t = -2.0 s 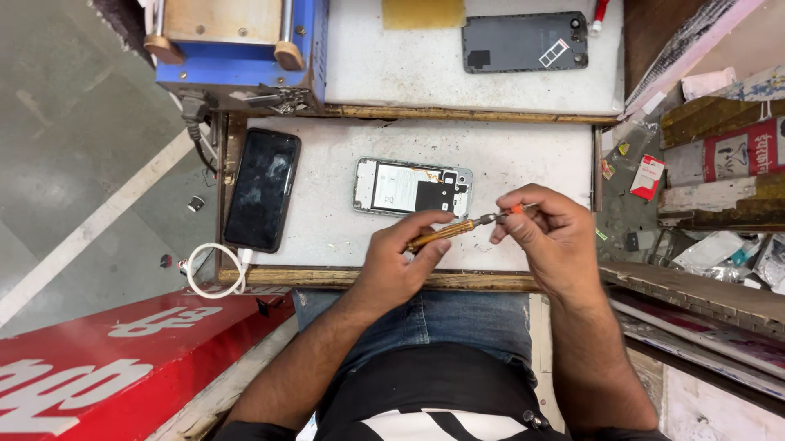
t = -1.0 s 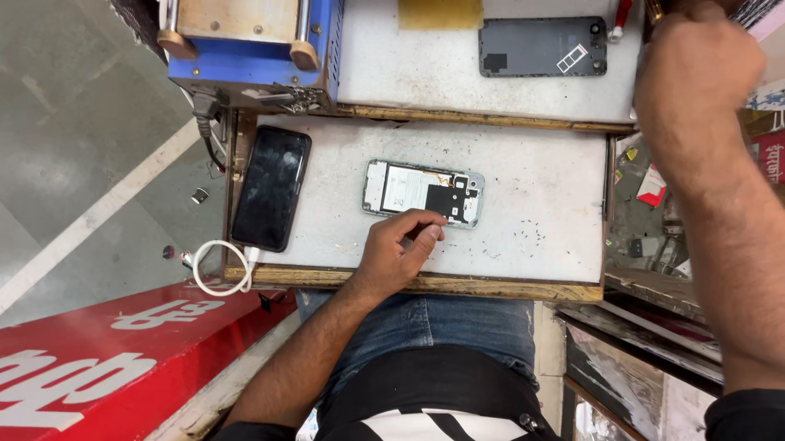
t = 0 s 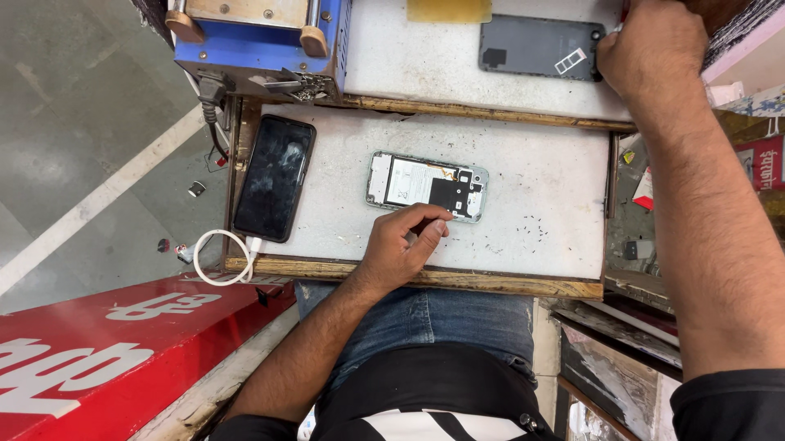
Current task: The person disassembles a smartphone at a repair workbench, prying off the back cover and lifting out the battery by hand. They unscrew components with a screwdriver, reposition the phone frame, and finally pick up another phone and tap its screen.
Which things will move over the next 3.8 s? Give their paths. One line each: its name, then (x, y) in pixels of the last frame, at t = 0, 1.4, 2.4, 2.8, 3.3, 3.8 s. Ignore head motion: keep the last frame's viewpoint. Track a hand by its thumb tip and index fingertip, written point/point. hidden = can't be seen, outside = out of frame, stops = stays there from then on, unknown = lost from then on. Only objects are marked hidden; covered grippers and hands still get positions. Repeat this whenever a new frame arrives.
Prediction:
red screwdriver with white cap: (626, 7) (451, 204) (513, 216) (499, 210) (405, 186) (418, 191)
left hand: (443, 226)/(449, 218) (458, 219)/(437, 168) (513, 234)/(514, 194) (503, 224)/(496, 182) (415, 188)/(386, 148) (430, 196)/(404, 158)
right hand: (615, 35)/(638, 19) (576, 228)/(579, 205) (664, 216)/(644, 191) (649, 211)/(639, 191) (464, 239)/(455, 218) (470, 237)/(460, 214)

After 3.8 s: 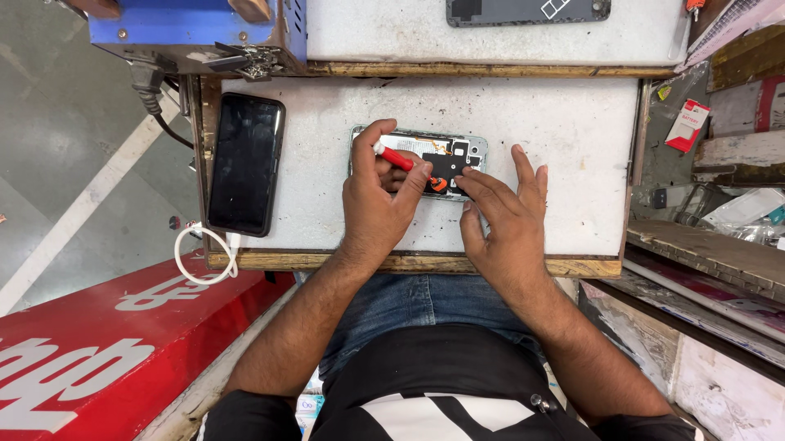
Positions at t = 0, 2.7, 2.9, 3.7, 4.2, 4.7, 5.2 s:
red screwdriver with white cap: (406, 165) hidden hidden (439, 180) (402, 186) (418, 210) (429, 207)
left hand: (425, 166)/(392, 124) (466, 201)/(506, 174) (467, 199)/(510, 175) (446, 186)/(451, 148) (411, 194)/(379, 153) (424, 215)/(406, 180) (446, 209)/(422, 177)

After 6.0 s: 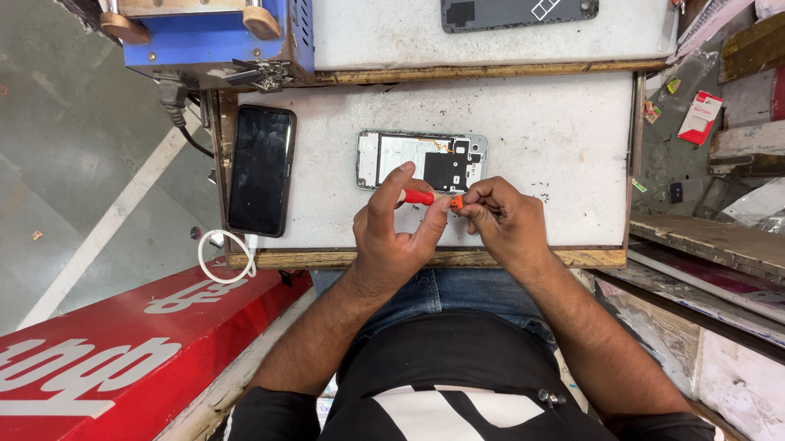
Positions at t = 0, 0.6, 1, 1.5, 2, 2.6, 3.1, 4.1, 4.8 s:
red screwdriver with white cap: (426, 198) (435, 199) (427, 130) (433, 127) (401, 108) (402, 103) (424, 140) (450, 178) (437, 127)
left hand: (445, 203)/(408, 169) (459, 203)/(427, 173) (448, 132)/(416, 96) (453, 131)/(431, 89) (418, 104)/(384, 69) (424, 99)/(393, 75) (436, 138)/(408, 102) (467, 185)/(450, 151) (451, 131)/(440, 89)
right hand: (463, 205)/(469, 200) (461, 205)/(469, 197) (491, 180)/(493, 170) (499, 179)/(497, 171) (507, 178)/(505, 171) (505, 177)/(504, 170) (474, 187)/(480, 169) (472, 190)/(474, 182) (505, 178)/(515, 144)

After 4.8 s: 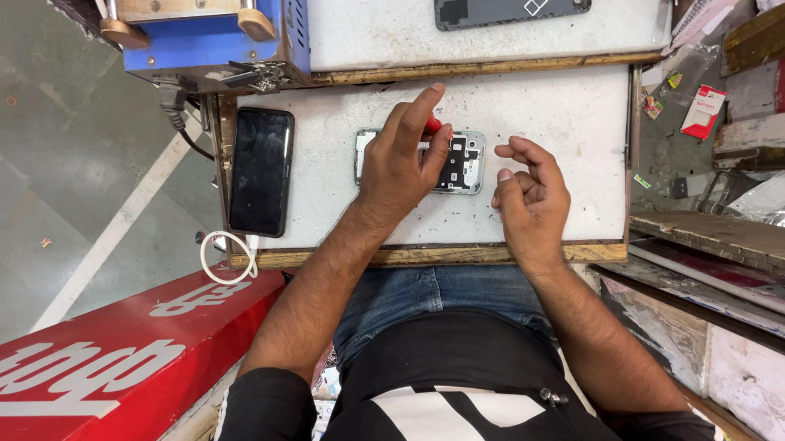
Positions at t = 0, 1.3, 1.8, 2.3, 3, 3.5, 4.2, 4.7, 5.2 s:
red screwdriver with white cap: (434, 125) (430, 126) (430, 127) (431, 126) (426, 126) (426, 127) (429, 128) (421, 123) (401, 110)
left hand: (448, 128)/(436, 86) (443, 128)/(429, 89) (444, 129)/(429, 93) (445, 130)/(431, 94) (436, 131)/(420, 92) (436, 132)/(421, 95) (441, 133)/(428, 97) (431, 126)/(412, 84) (412, 112)/(380, 69)
right hand: (504, 175)/(513, 141) (513, 172)/(515, 145) (512, 172)/(513, 146) (512, 172)/(512, 146) (504, 174)/(503, 149) (503, 176)/(501, 150) (505, 174)/(504, 147) (500, 173)/(501, 145) (446, 177)/(461, 141)

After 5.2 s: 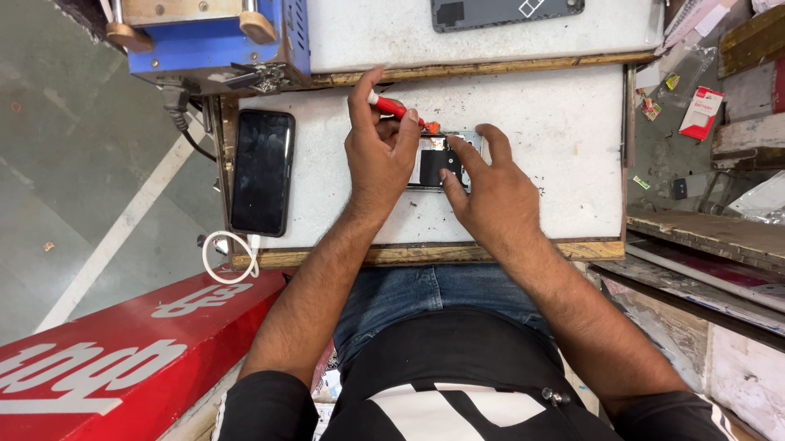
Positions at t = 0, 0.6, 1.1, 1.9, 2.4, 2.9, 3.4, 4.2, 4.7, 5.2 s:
red screwdriver with white cap: (400, 111) (414, 115) (427, 121) (418, 120) (416, 118) (421, 122) (422, 121) (461, 117) (455, 116) (466, 110)
left hand: (411, 114)/(379, 71) (425, 118)/(399, 77) (438, 126)/(425, 86) (430, 125)/(409, 84) (429, 124)/(404, 82) (434, 127)/(412, 88) (434, 128)/(414, 86) (467, 120)/(490, 84) (457, 119)/(479, 84) (476, 114)/(500, 71)
right hand: (445, 178)/(459, 142) (454, 173)/(464, 145) (458, 173)/(467, 143) (445, 173)/(453, 133) (463, 166)/(461, 131) (463, 166)/(471, 131) (464, 166)/(474, 131) (463, 162)/(471, 131) (466, 163)/(473, 131) (501, 153)/(490, 137)

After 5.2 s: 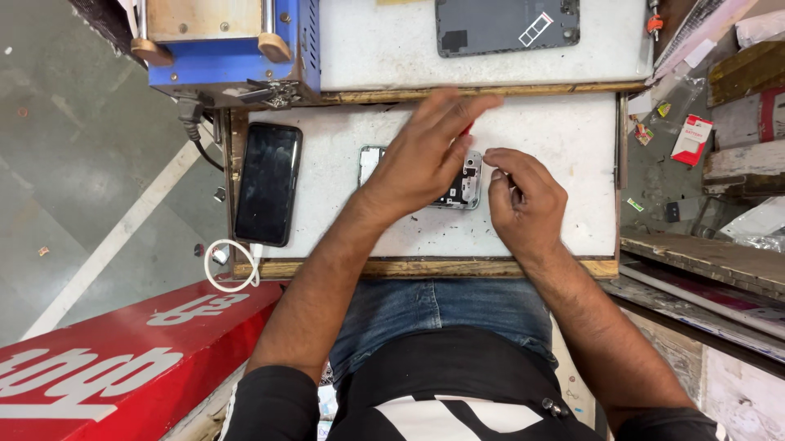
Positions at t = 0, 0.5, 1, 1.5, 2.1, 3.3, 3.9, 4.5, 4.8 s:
red screwdriver with white cap: (467, 130) (462, 130) (460, 128) hidden hidden (249, 194) (199, 244) (225, 250) (251, 250)
black smartphone with white charging cable: (267, 184) (267, 184) (267, 184) (267, 184) (267, 184) (267, 189) (259, 202) stops
left hand: (477, 134)/(501, 94) (476, 144)/(487, 101) (476, 144)/(483, 97) (474, 136)/(490, 99) (466, 144)/(489, 115) (294, 211)/(232, 160) (214, 223)/(203, 212) (248, 231)/(228, 215) (299, 240)/(229, 202)
right hand: (500, 172)/(489, 156) (521, 167)/(511, 153) (542, 166)/(539, 152) (542, 168)/(537, 157) (551, 166)/(545, 157) (321, 208)/(312, 182) (293, 190)/(256, 213) (292, 192)/(263, 208) (293, 193)/(270, 206)

